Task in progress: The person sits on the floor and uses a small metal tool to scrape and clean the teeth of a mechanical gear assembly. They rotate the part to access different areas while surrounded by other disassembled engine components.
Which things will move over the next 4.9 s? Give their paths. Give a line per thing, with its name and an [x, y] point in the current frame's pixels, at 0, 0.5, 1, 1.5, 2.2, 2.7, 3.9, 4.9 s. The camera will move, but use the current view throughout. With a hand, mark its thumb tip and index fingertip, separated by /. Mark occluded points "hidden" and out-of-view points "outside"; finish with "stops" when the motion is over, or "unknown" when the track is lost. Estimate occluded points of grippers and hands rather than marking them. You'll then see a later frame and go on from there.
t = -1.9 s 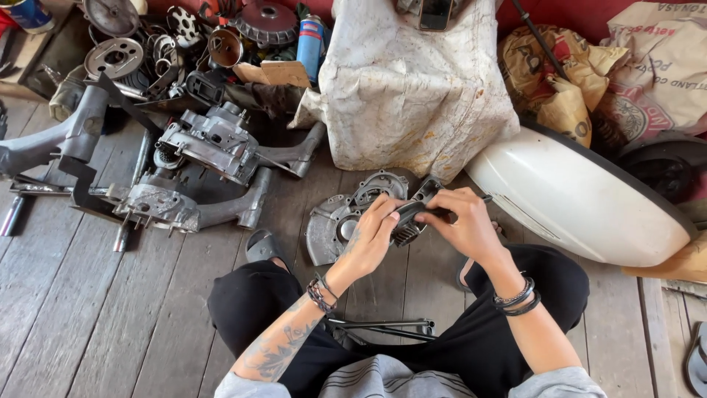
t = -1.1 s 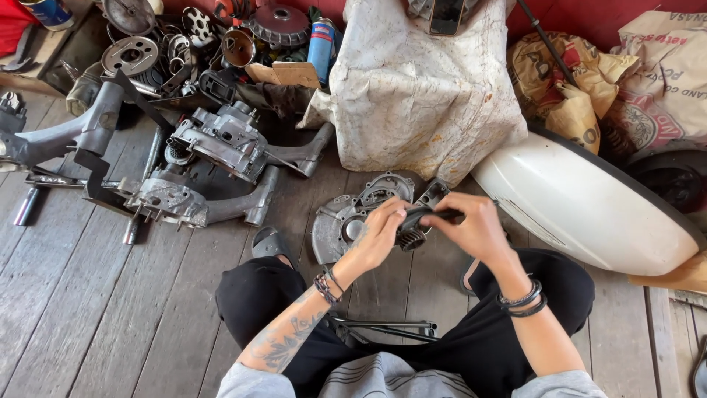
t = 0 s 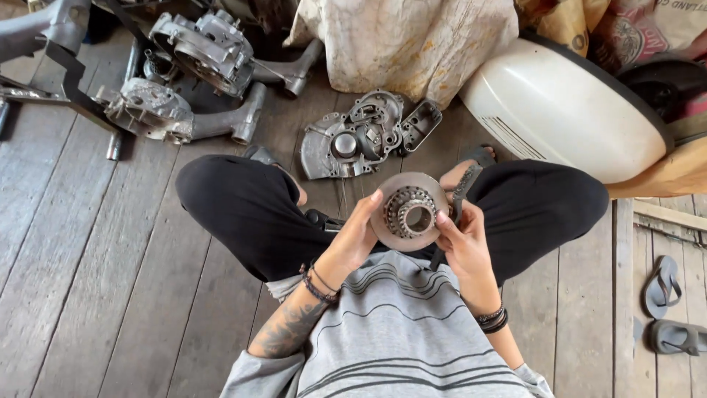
round metal gear assembly with disc: [410, 212] [387, 219] [398, 221] [405, 218] [405, 217] [403, 217] [395, 214] [375, 215]
dark flat curved metal scraper: [455, 216] [440, 227] [419, 258] [421, 262] [425, 259] [418, 258] [410, 253] [437, 237]
left hand: [381, 191]/[393, 190] [351, 193]/[399, 173] [367, 198]/[400, 176] [371, 189]/[417, 173] [377, 187]/[420, 176] [374, 186]/[416, 175] [367, 184]/[410, 169] [345, 224]/[386, 149]
right hand: [434, 211]/[438, 210] [449, 236]/[444, 222] [405, 258]/[404, 247] [408, 264]/[406, 261] [415, 259]/[412, 256] [409, 259]/[406, 254] [403, 256]/[399, 252] [435, 243]/[433, 239]

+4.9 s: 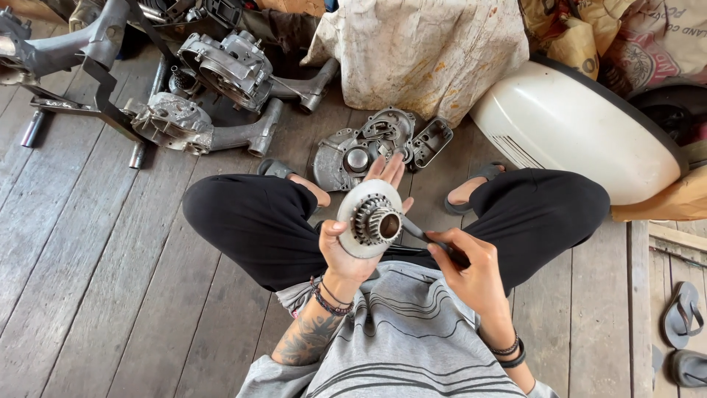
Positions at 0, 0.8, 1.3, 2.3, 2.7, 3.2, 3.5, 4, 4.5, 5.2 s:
round metal gear assembly with disc: [371, 220] [378, 225] [384, 231] [405, 244] stops
dark flat curved metal scraper: [433, 241] [431, 240] [439, 236] [447, 226] stops
left hand: [341, 229]/[382, 156] [350, 236]/[395, 164] [357, 237]/[408, 173] [391, 246]/[433, 191] [395, 247]/[430, 202] [389, 253]/[432, 190] [393, 254]/[432, 192] [386, 247]/[433, 194] [352, 214]/[429, 192] [366, 214]/[436, 195]
right hand: [431, 247]/[429, 243] [428, 242]/[425, 239] [431, 239]/[430, 236] [431, 223]/[440, 221] [429, 223]/[438, 221] [426, 225]/[437, 221] [428, 225]/[437, 223] [425, 228]/[433, 224] stops

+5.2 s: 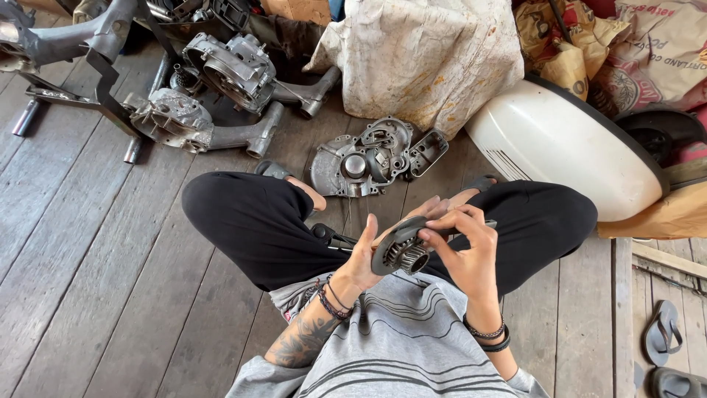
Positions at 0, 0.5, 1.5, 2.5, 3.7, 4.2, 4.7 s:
dark flat curved metal scraper: [444, 229] [443, 230] [454, 216] [449, 217] [436, 229] [443, 223] [437, 229]
left hand: [368, 214]/[435, 200] [371, 216]/[433, 201] [374, 213]/[430, 198] [390, 207]/[425, 198] [390, 209]/[425, 205] [382, 208]/[418, 202] [388, 210]/[424, 207]
right hand: [421, 232]/[430, 227] [416, 234]/[426, 228] [425, 224]/[435, 218] [418, 230]/[427, 222] [401, 244]/[409, 230] [412, 229]/[419, 219] [403, 237]/[411, 226]

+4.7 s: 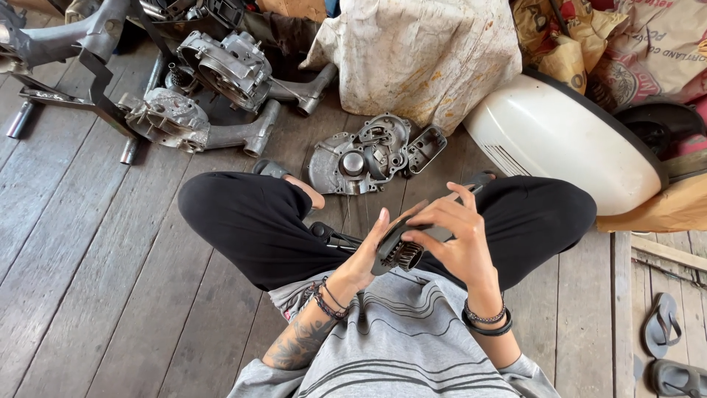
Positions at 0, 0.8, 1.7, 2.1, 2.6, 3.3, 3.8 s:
round metal gear assembly with disc: [398, 249] [398, 245] [404, 251] [408, 246] [423, 251] [451, 246] [436, 243]
dark flat curved metal scraper: [435, 226] [454, 211] [454, 239] [460, 233] [475, 246] [511, 249] [493, 244]
left hand: [385, 207]/[422, 203] [400, 241]/[425, 205] [412, 231]/[413, 217] [400, 218]/[397, 216] [411, 232]/[411, 230] [423, 245]/[416, 250] [426, 252]/[427, 232]
right hand: [400, 234]/[409, 223] [430, 210]/[437, 208] [430, 235]/[425, 240] [432, 240]/[431, 240] [438, 231]/[429, 238] [487, 233]/[475, 229] [467, 227]/[453, 217]

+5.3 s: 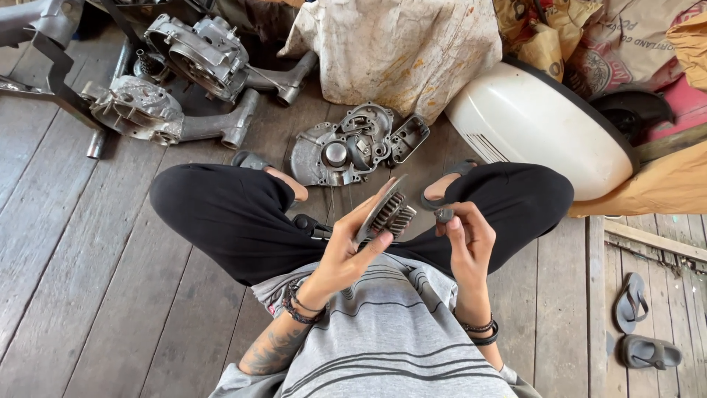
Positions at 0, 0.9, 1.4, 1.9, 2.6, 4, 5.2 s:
round metal gear assembly with disc: [386, 212] [394, 235] [392, 238] [390, 239] [386, 248] [385, 241] [389, 251]
dark flat curved metal scraper: [445, 218] [432, 210] [431, 214] [431, 212] [429, 216] [426, 210] [430, 222]
left hand: [390, 229]/[393, 178] [408, 259]/[409, 206] [405, 261]/[409, 216] [406, 264]/[409, 219] [402, 272]/[403, 230] [400, 262]/[403, 223] [405, 267]/[412, 229]
right hand: [455, 215]/[438, 216] [410, 217]/[422, 203] [412, 223]/[419, 207] [412, 226]/[420, 208] [410, 223]/[423, 210] [410, 217]/[424, 207] [409, 229]/[425, 221]

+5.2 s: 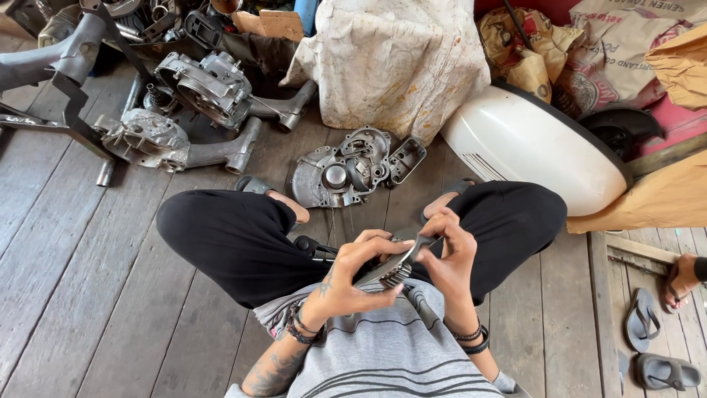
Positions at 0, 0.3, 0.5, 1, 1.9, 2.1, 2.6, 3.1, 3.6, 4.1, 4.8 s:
right hand: [407, 248]/[423, 240] [409, 243]/[425, 235] [404, 264]/[422, 247] [412, 245]/[426, 234] [410, 258]/[425, 241] [406, 253]/[425, 241] [413, 249]/[427, 238] [406, 269]/[421, 250] [406, 265]/[423, 246] [409, 250]/[425, 238] [404, 263]/[419, 245]

